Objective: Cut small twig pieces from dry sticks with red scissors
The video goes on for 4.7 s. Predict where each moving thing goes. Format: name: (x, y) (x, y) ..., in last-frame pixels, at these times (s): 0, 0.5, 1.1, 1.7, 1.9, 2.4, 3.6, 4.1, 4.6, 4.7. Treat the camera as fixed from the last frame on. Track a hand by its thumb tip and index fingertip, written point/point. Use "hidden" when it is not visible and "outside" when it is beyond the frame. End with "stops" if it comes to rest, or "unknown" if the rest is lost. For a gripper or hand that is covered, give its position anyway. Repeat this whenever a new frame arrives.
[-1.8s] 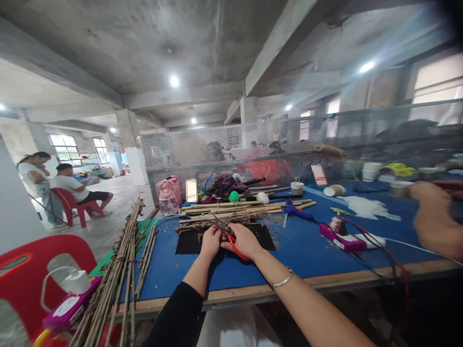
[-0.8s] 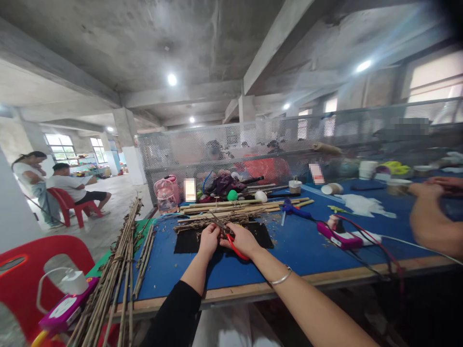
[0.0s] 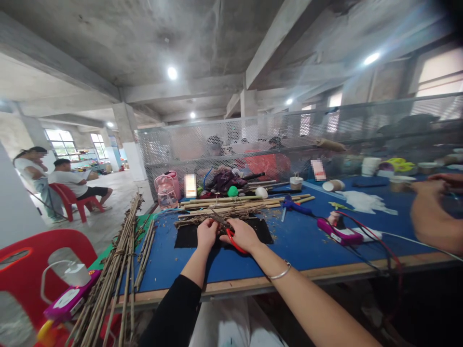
red-handled scissors: (228, 232) (228, 232) (229, 233) (229, 233) (229, 232) (228, 231) (247, 218) (239, 217) (243, 212) (243, 211)
left hand: (218, 221)/(220, 222) (218, 223)/(221, 224) (217, 222)/(221, 226) (216, 219)/(220, 223) (217, 221)/(220, 223) (216, 220)/(220, 225) (208, 224)/(207, 218) (209, 226)/(211, 224) (212, 216)/(216, 213) (211, 216)/(214, 214)
right hand: (221, 236)/(227, 224) (222, 236)/(226, 227) (221, 236)/(227, 227) (221, 235)/(227, 227) (221, 236)/(227, 226) (222, 235)/(226, 229) (250, 218)/(246, 211) (241, 218)/(236, 211) (244, 213)/(238, 204) (244, 212)/(237, 203)

